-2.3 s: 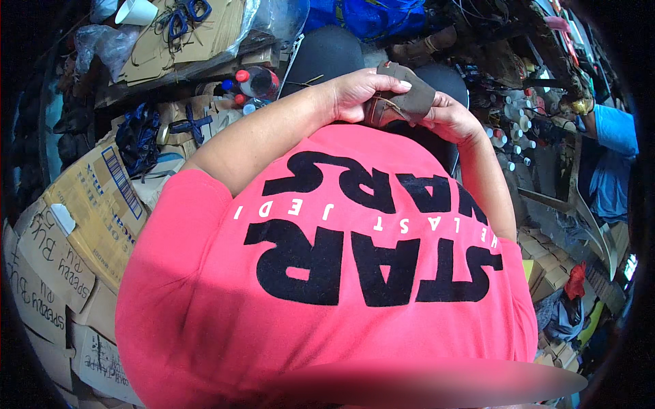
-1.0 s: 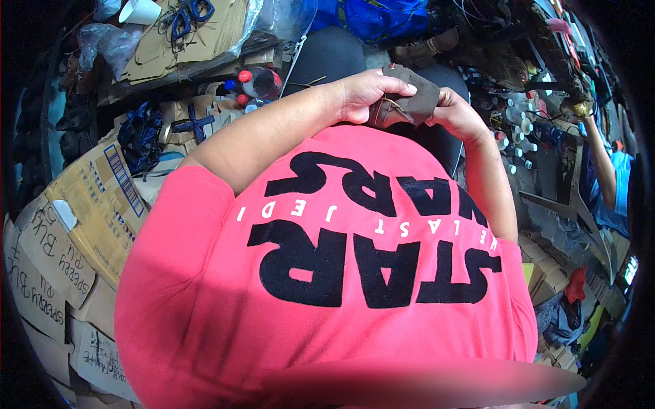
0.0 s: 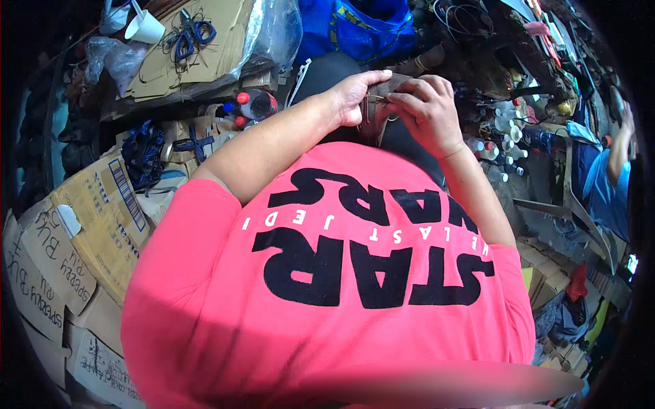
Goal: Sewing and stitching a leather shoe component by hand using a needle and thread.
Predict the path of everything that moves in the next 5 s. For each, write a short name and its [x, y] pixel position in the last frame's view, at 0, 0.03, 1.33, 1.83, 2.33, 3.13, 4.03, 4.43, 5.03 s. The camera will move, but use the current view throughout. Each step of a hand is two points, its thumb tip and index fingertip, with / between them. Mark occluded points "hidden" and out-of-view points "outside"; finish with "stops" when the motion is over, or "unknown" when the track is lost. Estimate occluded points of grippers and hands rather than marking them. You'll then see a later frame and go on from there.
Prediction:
brown leather shoe upper: [385, 102] [385, 102] [384, 88] [389, 99] [381, 105] [381, 105] [381, 105] [379, 108] [397, 108]
tan stitching thread with needles: [376, 101] [375, 100] [378, 85] [391, 93] [391, 108] [377, 107] [376, 125] [379, 114] [379, 114]
left hand: [388, 72]/[402, 85] [387, 71]/[401, 84] [392, 64]/[396, 71] [395, 77]/[395, 78] [341, 103]/[323, 104] [290, 67]/[301, 71] [174, 79]/[189, 57] [358, 104]/[369, 71] [384, 105]/[390, 78]
right hand: [398, 108]/[394, 97] [398, 108]/[393, 98] [397, 96]/[393, 87] [411, 71]/[405, 61] [565, 133]/[559, 118] [443, 139]/[448, 143] [447, 145]/[451, 133] [400, 114]/[423, 93] [473, 114]/[467, 102]

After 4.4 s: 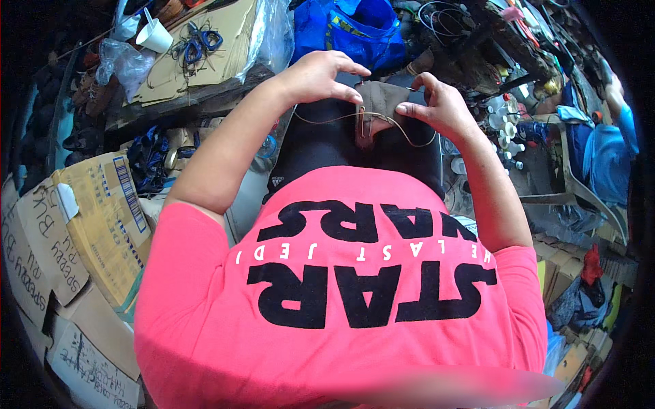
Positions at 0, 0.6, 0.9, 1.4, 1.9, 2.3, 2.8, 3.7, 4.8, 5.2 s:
brown leather shoe upper: [379, 107] [395, 109] [393, 110] [392, 110] [392, 110] [391, 110] [390, 108] [387, 106] stops
tan stitching thread with needles: [374, 115] [374, 115] [387, 110] [384, 109] [383, 109] [382, 109] [383, 108] [379, 110] [377, 111] [373, 107]
left hand: [358, 102]/[366, 73] [382, 106]/[386, 81] [382, 107]/[383, 83] [384, 106]/[384, 83] [384, 105]/[384, 83] [383, 106]/[384, 83] [383, 103]/[384, 81] [354, 90]/[370, 81] [357, 105]/[370, 102] [366, 99]/[375, 97]
right hand: [399, 110]/[418, 90] [467, 109]/[460, 99] [444, 132]/[440, 125] [424, 123]/[422, 118] [420, 120]/[418, 115] [419, 121]/[414, 115] [406, 118]/[405, 111] [413, 125]/[401, 108] [406, 122]/[397, 112] [403, 117]/[395, 108]

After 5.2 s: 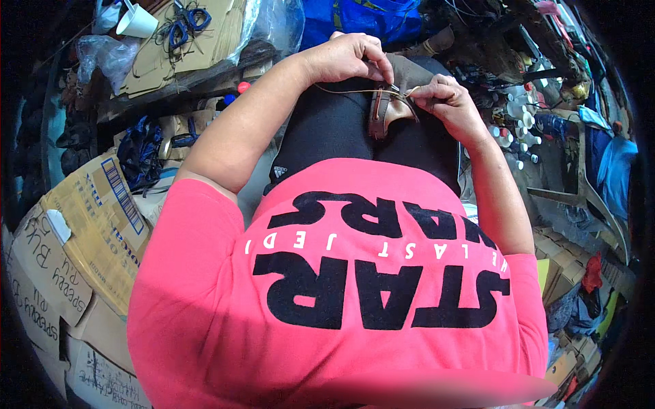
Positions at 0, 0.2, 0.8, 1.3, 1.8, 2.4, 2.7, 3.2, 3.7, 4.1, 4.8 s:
tan stitching thread with needles: [387, 92] [388, 93] [388, 100] [388, 99] [388, 98] [389, 97] [388, 98] [388, 97] [396, 95] [397, 92] [385, 107]
left hand: [378, 82]/[390, 81] [369, 80]/[388, 81] [372, 85]/[389, 86] [364, 86]/[388, 88] [361, 87]/[389, 89] [380, 84]/[395, 88] [378, 87]/[390, 86] [376, 90]/[382, 86] [394, 90]/[396, 83] [377, 77]/[373, 72] [285, 84]/[294, 80]
right hand: [420, 104]/[411, 94] [422, 106]/[412, 93] [417, 111]/[410, 101] [420, 113]/[410, 101] [420, 113]/[411, 101] [417, 107]/[410, 97] [416, 114]/[410, 102] [410, 115]/[407, 100] [408, 99]/[408, 93] [424, 101]/[426, 101] [472, 134]/[468, 130]

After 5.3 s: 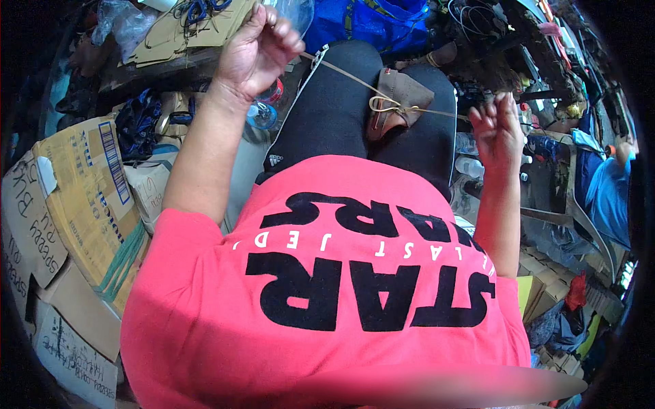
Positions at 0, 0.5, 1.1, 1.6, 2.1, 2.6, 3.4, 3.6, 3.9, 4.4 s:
tan stitching thread with needles: [391, 105] [394, 105] [395, 105] [396, 104] [394, 107] [393, 104] [395, 104] [395, 104] [405, 105] [407, 107]
left hand: [257, 8]/[264, 19] [383, 85]/[397, 62] [391, 93]/[404, 68] [393, 94]/[407, 71] [376, 73]/[397, 66] [374, 92]/[383, 90] [377, 92]/[392, 93] [370, 91]/[389, 94] [371, 92]/[391, 96] [376, 97]/[389, 97]
right hand: [512, 99]/[504, 97] [431, 134]/[429, 125] [424, 117]/[424, 110] [422, 118]/[419, 107] [420, 122]/[412, 109] [428, 117]/[413, 104] [420, 117]/[418, 101] [421, 129]/[430, 120] [453, 102]/[458, 95] [468, 107]/[466, 85]

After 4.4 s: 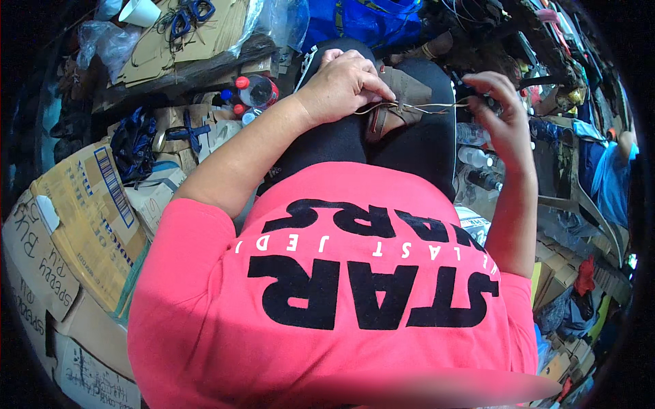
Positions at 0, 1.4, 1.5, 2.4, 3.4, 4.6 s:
brown leather shoe upper: [397, 100] [396, 101] [396, 100] [396, 98] [395, 99] [409, 107]
left hand: [374, 98]/[389, 97] [375, 102]/[386, 100] [375, 101]/[386, 98] [385, 100]/[386, 94] [273, 43]/[278, 46] [401, 97]/[404, 72]
right hand: [470, 104]/[467, 81] [436, 98]/[434, 90] [432, 105]/[430, 97] [403, 105]/[406, 102] [480, 91]/[470, 87] [429, 99]/[441, 80]

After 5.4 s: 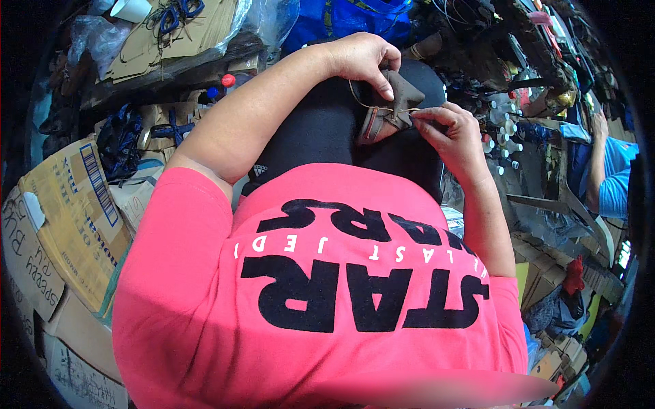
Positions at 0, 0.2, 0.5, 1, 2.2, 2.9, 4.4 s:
left hand: [386, 98]/[388, 75] [386, 97]/[389, 74] [386, 97]/[390, 73] [384, 98]/[390, 73] [368, 103]/[378, 100] [358, 100]/[374, 98] [364, 102]/[365, 102]
right hand: [420, 123]/[418, 114] [416, 120]/[412, 110] [413, 119]/[409, 108] [403, 116]/[405, 109] [419, 118]/[404, 106] [411, 116]/[400, 102] [415, 116]/[411, 113]

